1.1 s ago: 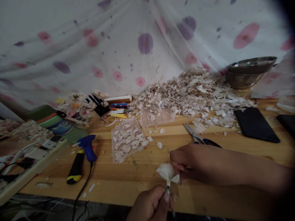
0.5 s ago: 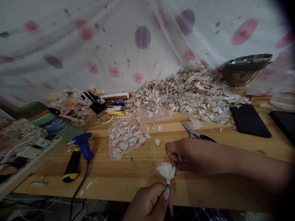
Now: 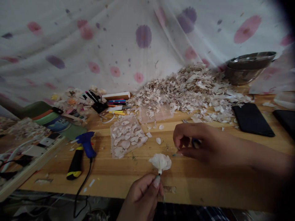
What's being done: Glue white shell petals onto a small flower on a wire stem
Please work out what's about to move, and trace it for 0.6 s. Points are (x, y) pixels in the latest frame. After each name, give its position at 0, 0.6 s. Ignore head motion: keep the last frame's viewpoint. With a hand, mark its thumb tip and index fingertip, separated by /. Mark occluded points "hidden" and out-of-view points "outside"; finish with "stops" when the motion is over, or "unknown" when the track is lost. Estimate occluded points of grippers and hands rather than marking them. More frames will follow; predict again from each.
right hand: (179, 151)/(179, 152) (169, 170)/(168, 175)

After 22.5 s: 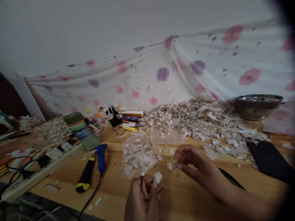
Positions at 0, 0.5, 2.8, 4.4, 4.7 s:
white shell flower on a wire stem: hidden (150, 152) (177, 152) (162, 180) (158, 162)
right hand: (176, 163)/(177, 154) (178, 157)/(176, 158) (173, 167)/(174, 178) (173, 180)/(176, 191) (173, 182)/(172, 192)

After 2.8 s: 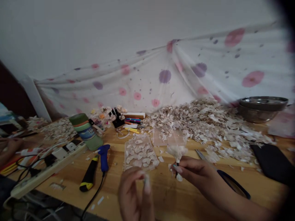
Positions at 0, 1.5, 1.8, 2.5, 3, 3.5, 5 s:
white shell flower on a wire stem: (177, 153) (162, 180) (159, 162) (180, 163) (197, 201) (195, 191) (232, 162)
left hand: (139, 176)/(139, 171) (175, 187)/(171, 170) (173, 171)/(170, 168) (187, 177)/(192, 178) (194, 184)/(200, 192) (187, 179)/(197, 192) (159, 181)/(162, 169)
right hand: (173, 168)/(174, 179) (174, 180)/(176, 192) (173, 182)/(172, 192) (186, 184)/(184, 183) (190, 197)/(189, 197) (186, 193)/(193, 192) (205, 162)/(201, 165)

